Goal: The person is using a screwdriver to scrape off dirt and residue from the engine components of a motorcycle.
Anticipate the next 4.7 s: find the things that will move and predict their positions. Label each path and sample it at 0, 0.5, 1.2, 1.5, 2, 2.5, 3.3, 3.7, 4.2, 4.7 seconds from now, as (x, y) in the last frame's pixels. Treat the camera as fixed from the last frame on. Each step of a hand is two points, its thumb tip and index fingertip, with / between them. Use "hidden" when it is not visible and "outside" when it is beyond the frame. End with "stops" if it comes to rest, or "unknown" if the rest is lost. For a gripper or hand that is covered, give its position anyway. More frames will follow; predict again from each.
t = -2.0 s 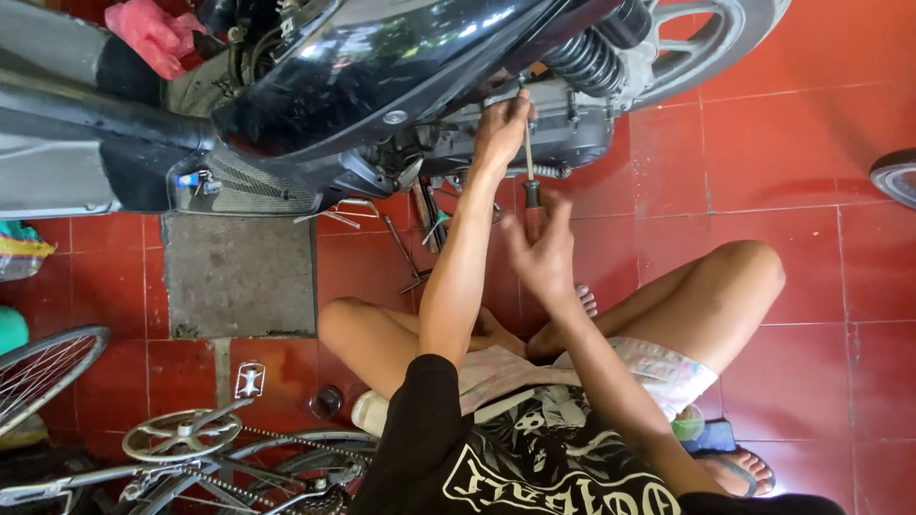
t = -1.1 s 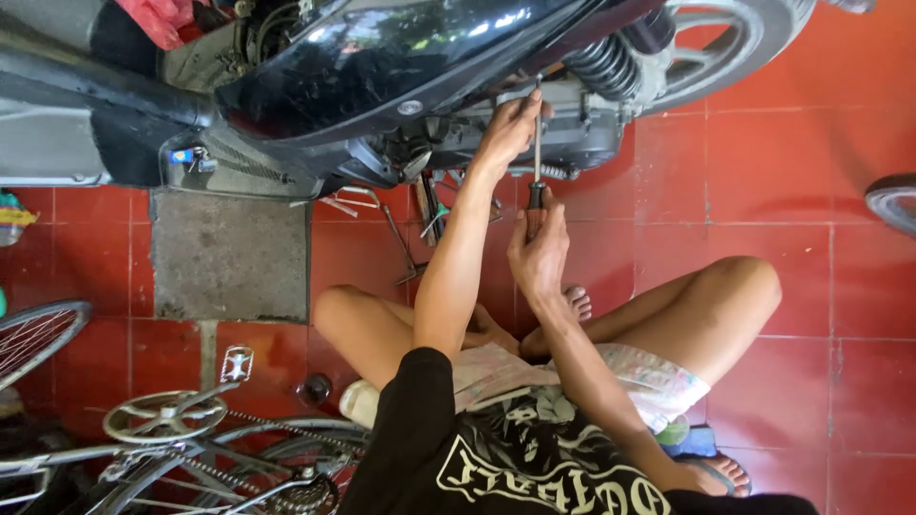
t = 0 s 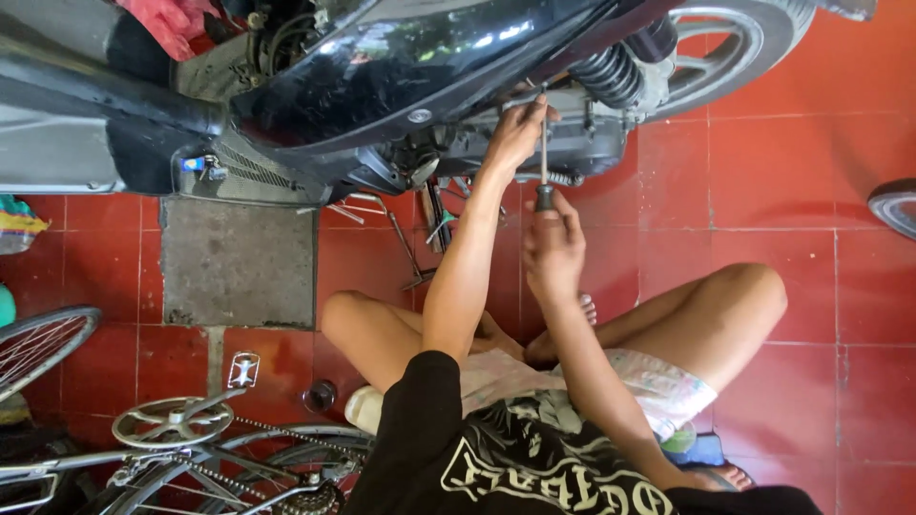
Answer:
left hand: (543, 96)/(558, 116) (547, 95)/(559, 117) (547, 89)/(561, 107) (546, 88)/(566, 96) (542, 89)/(563, 93) (544, 89)/(558, 91) (546, 97)/(555, 119) (545, 92)/(560, 110) stops
right hand: (549, 214)/(550, 191) (542, 219)/(561, 191) (544, 210)/(558, 188) (566, 205)/(539, 200) (551, 208)/(537, 198) (540, 223)/(560, 195) (533, 219)/(559, 188) (558, 203)/(535, 189) (534, 214)/(548, 190) (544, 212)/(554, 195)

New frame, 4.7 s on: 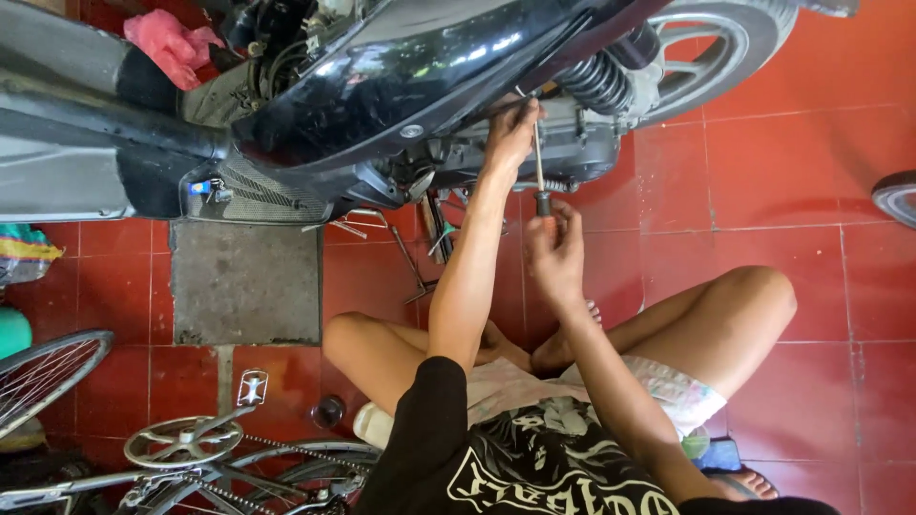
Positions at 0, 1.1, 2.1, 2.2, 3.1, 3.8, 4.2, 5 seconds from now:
left hand: (535, 99)/(546, 115) (533, 105)/(548, 111) (536, 104)/(553, 112) (535, 103)/(552, 114) (533, 103)/(551, 102) (529, 103)/(545, 99) (533, 97)/(547, 101) (505, 176)/(505, 159)
right hand: (538, 218)/(547, 202) (532, 214)/(540, 194) (547, 209)/(523, 195) (549, 210)/(521, 197) (560, 216)/(537, 209) (542, 211)/(533, 202) (552, 209)/(544, 200) (558, 217)/(554, 203)

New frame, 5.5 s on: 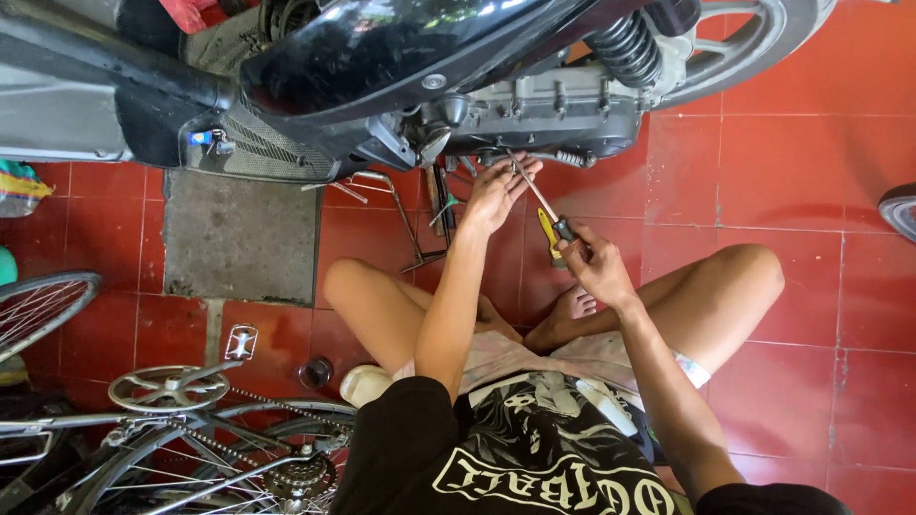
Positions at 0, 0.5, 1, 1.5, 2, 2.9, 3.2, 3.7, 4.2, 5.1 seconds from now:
screwdriver with red and black handle: (554, 217) (557, 221) (561, 223) (528, 196) (510, 178) (505, 174) (504, 173) (509, 174) (510, 177) (503, 173)
left hand: (510, 170)/(521, 152) (500, 145)/(508, 139) (501, 144)/(511, 131) (495, 109)/(506, 103) (499, 93)/(509, 87) (499, 94)/(510, 96) (501, 93)/(514, 94) (501, 97)/(515, 99) (512, 98)/(511, 110) (517, 233)/(505, 247)
right hand: (563, 245)/(566, 227) (571, 248)/(572, 228) (570, 253)/(573, 229) (537, 217)/(537, 211) (514, 198)/(516, 199) (508, 194)/(511, 197) (506, 192)/(508, 195) (518, 195)/(501, 201) (511, 191)/(509, 203) (497, 169)/(492, 197)

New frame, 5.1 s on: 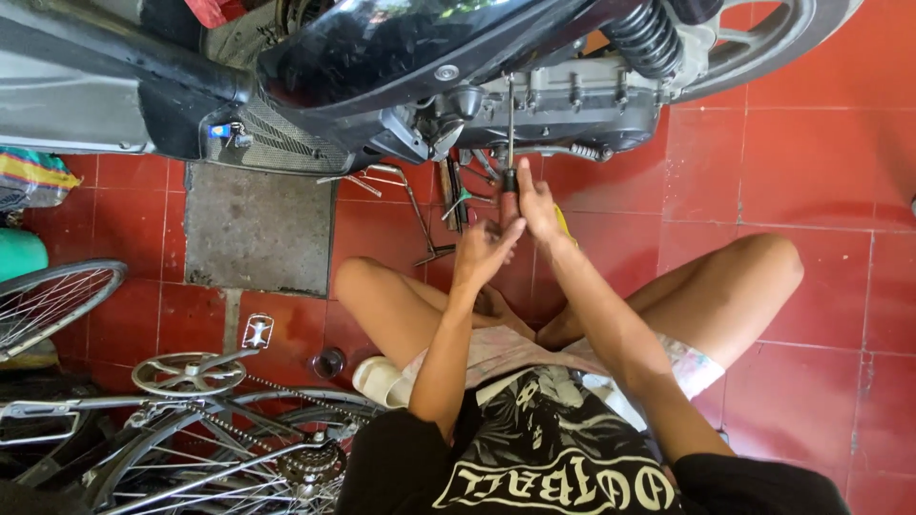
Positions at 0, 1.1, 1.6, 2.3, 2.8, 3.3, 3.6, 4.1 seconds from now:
left hand: (522, 223)/(511, 238) (515, 221)/(506, 219) (523, 228)/(486, 215) (513, 224)/(477, 211) (508, 216)/(512, 218) (517, 222)/(510, 214) (526, 225)/(496, 213) (504, 219)/(500, 215)
right hand: (503, 159)/(499, 188) (477, 179)/(475, 187) (486, 188)/(497, 190) (480, 192)/(490, 191) (504, 174)/(489, 180) (490, 175)/(490, 178) (499, 174)/(498, 180) (494, 180)/(489, 185)

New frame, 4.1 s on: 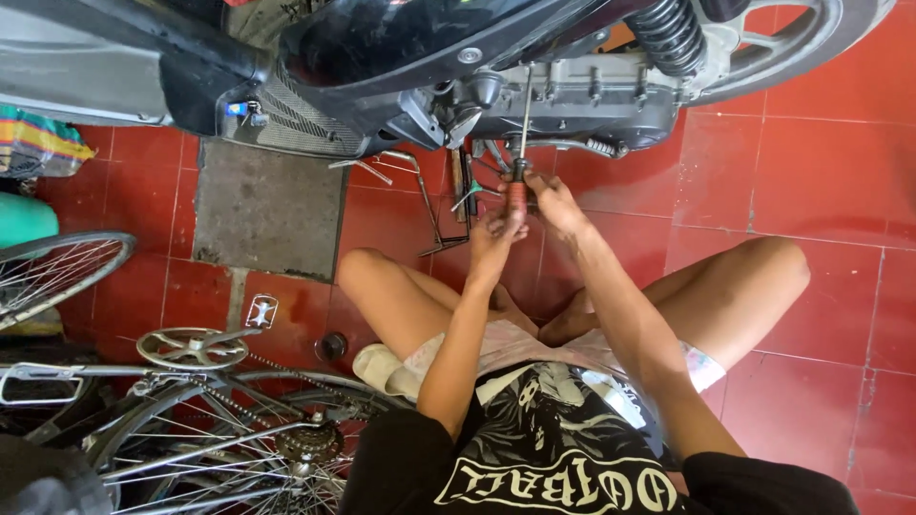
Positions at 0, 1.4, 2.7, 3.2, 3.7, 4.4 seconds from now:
right hand: (511, 170)/(505, 175) (508, 161)/(498, 170) (508, 149)/(497, 172) (505, 154)/(495, 168) (500, 163)/(507, 171) (514, 156)/(510, 172)

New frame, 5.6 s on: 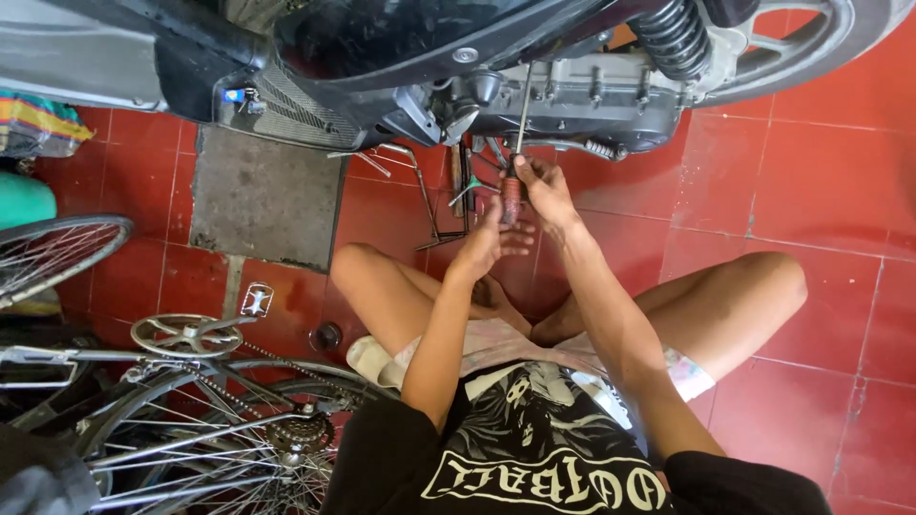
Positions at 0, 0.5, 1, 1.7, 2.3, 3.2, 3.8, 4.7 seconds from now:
left hand: (505, 194)/(512, 204) (510, 206)/(482, 194) (512, 193)/(514, 204) (501, 188)/(514, 206) (500, 181)/(506, 194) (497, 178)/(521, 201) (516, 167)/(524, 195) (509, 163)/(517, 195)
right hand: (506, 152)/(499, 169) (501, 157)/(504, 169) (507, 148)/(496, 166) (515, 143)/(500, 141) (509, 151)/(509, 150) (508, 147)/(508, 142) (519, 133)/(506, 139) (507, 141)/(506, 136)

